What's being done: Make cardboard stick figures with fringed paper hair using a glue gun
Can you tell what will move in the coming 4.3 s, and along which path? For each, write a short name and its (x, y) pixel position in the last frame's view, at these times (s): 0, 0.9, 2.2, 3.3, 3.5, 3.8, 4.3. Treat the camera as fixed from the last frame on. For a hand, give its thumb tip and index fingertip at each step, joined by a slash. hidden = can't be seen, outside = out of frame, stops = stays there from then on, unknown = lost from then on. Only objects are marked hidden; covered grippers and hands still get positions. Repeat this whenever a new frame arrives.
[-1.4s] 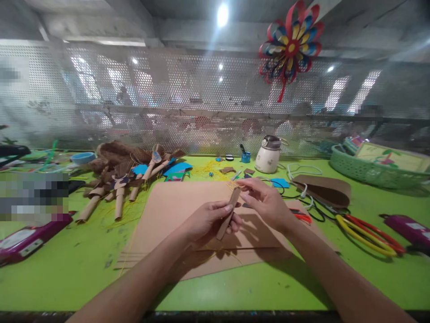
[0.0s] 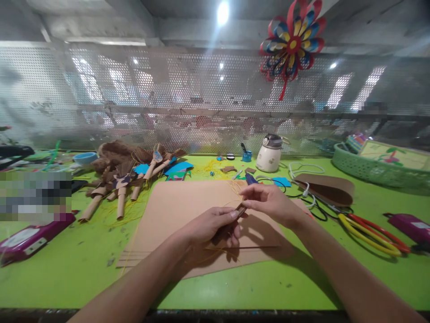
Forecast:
folded brown cardboard strip: (229, 223) (235, 208) (233, 184) (213, 194) (220, 201) (222, 203) (223, 206)
yellow string: hidden (225, 254) (211, 256) (212, 249) stops
left hand: (238, 214)/(244, 225) (235, 215)/(238, 224) (217, 190)/(221, 198) (221, 195)/(220, 200) (228, 201)/(225, 207) (231, 203)/(227, 206) (227, 205)/(223, 207)
right hand: (243, 205)/(241, 198) (246, 200)/(241, 186) (243, 196)/(241, 185) (228, 207)/(226, 201) (257, 184)/(252, 185) (268, 189)/(261, 186) (260, 192)/(258, 184)

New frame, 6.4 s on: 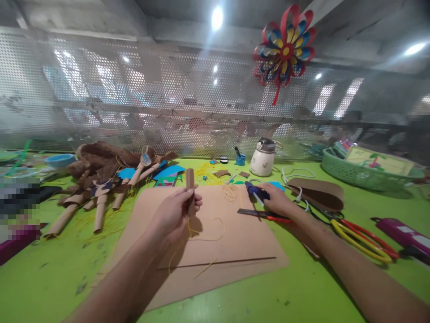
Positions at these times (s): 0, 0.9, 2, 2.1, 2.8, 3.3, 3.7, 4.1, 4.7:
folded brown cardboard strip: (191, 191) (150, 154) (210, 209) (203, 206) (212, 215) (213, 215) (211, 214) (214, 212) (216, 211)
blue hot glue gun: (256, 192) (240, 206) stops
yellow string: (202, 238) (179, 243) (200, 259) (191, 262) (211, 251) (211, 254) (213, 251) stops
left hand: (194, 193)/(199, 188) (154, 158)/(162, 151) (212, 209)/(215, 212) (209, 206)/(210, 208) (215, 214)/(217, 213) (218, 212)/(218, 211) (216, 211)/(219, 211) (218, 210)/(219, 213) (222, 212)/(225, 211)
right hand: (266, 198)/(255, 189) (242, 154)/(241, 158) (229, 209)/(228, 216) (229, 236)/(231, 243) (197, 195)/(206, 197) (198, 183)/(204, 185) (213, 177)/(217, 181) (217, 174)/(219, 178) (220, 174)/(221, 175)

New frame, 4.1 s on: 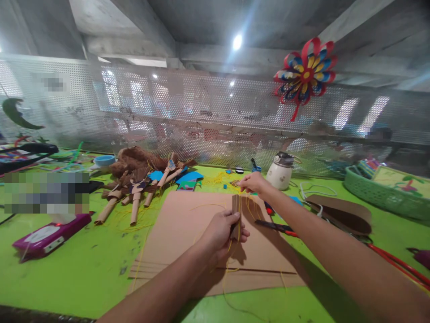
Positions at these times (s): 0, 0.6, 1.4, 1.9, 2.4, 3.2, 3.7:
folded brown cardboard strip: (236, 216) (239, 215) (228, 204) (216, 199) (220, 201) (233, 211) (234, 211)
blue hot glue gun: (268, 206) (268, 206) (268, 206) (268, 206) (268, 206) (268, 206) (280, 203)
yellow string: (233, 253) (234, 254) (223, 247) (213, 251) (218, 252) stops
left hand: (240, 215)/(241, 217) (244, 217)/(247, 216) (232, 205)/(237, 200) (219, 198)/(222, 194) (224, 201)/(228, 198) (238, 213)/(242, 210) (238, 213)/(242, 211)
right hand: (237, 182)/(238, 186) (239, 182)/(239, 183) (241, 209)/(245, 213) (228, 251)/(230, 262) unknown

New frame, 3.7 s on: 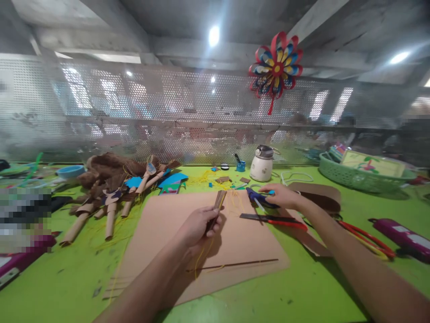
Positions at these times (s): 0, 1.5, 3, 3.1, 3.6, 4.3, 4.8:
folded brown cardboard strip: (216, 211) (220, 212) (225, 214) (225, 213) (226, 217) (237, 217) (228, 203)
blue hot glue gun: (259, 197) (267, 187) (253, 194) (251, 195) (249, 192) stops
yellow string: (202, 255) (200, 259) (201, 261) (199, 261) (197, 264) (203, 261) (227, 260)
left hand: (219, 212)/(224, 210) (223, 214)/(228, 215) (226, 221)/(227, 228) (226, 220)/(225, 228) (231, 226)/(229, 232) (222, 209)/(221, 205) (234, 210)/(239, 212)
right hand: (268, 198)/(259, 194) (267, 193)/(264, 192) (257, 197)/(253, 189) (256, 200)/(251, 190) (254, 209)/(245, 196) (243, 219)/(242, 220) (236, 210)/(240, 215)

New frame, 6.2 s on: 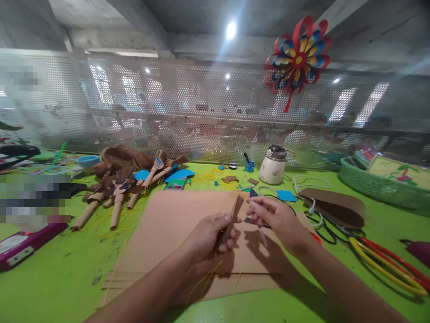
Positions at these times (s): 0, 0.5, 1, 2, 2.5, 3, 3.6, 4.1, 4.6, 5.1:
folded brown cardboard strip: (231, 221) (235, 231) (238, 226) (236, 226) (238, 222) (233, 213) (211, 202) (214, 206) (219, 209) (221, 210)
blue hot glue gun: (254, 196) (254, 196) (254, 196) (254, 196) (254, 196) (254, 196) (258, 206) (259, 205) (275, 184) (260, 196)
yellow string: (205, 278) (199, 292) (201, 294) (200, 292) (202, 289) (207, 277) (203, 265) (203, 269) (200, 282) (198, 285)
left hand: (231, 217)/(238, 222) (238, 223)/(245, 230) (247, 226)/(245, 240) (239, 227)/(244, 232) (241, 225)/(246, 231) (234, 217)/(243, 219) (211, 204)/(220, 201) (215, 210)/(223, 207) (221, 212)/(226, 211) (225, 212)/(228, 215)
right hand: (251, 204)/(247, 206) (247, 206)/(243, 207) (247, 209)/(247, 210) (247, 206)/(248, 206) (254, 196)/(252, 200) (243, 213)/(238, 217) (272, 210)/(263, 205) (268, 214)/(262, 206) (278, 188)/(268, 191) (264, 205)/(259, 215)

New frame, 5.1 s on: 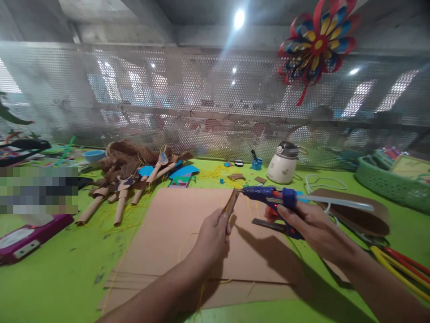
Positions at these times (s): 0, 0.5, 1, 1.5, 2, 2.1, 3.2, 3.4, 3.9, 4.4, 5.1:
blue hot glue gun: (274, 198) (273, 199) (275, 198) (271, 205) (276, 196) (275, 196) (268, 208) (268, 207) (272, 201) (275, 197) (273, 200)
left hand: (232, 213)/(235, 216) (229, 215)/(231, 224) stops
right hand: (278, 208)/(270, 218) (277, 211)/(273, 221) (279, 206)/(277, 221) (277, 215)/(279, 230) (281, 206)/(282, 224) (280, 207)/(281, 223) (274, 218)/(277, 234) (274, 217)/(277, 233) (277, 213)/(281, 229) stops

